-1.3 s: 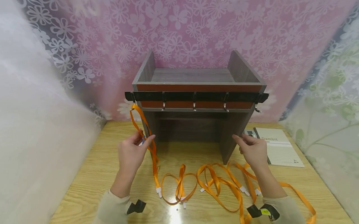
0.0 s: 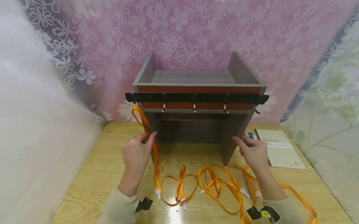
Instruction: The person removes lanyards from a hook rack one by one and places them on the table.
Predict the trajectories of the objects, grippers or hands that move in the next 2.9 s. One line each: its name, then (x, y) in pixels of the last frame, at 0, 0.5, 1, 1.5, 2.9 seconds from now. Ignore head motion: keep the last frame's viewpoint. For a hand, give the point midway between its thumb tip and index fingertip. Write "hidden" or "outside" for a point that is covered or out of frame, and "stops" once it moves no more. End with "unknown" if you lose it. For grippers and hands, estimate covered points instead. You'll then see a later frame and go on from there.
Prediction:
orange lanyard with white clip: (154, 148) (153, 147) (146, 141) (123, 125) (131, 184)
left hand: (157, 135) (152, 133) (145, 132) (132, 130) (138, 174)

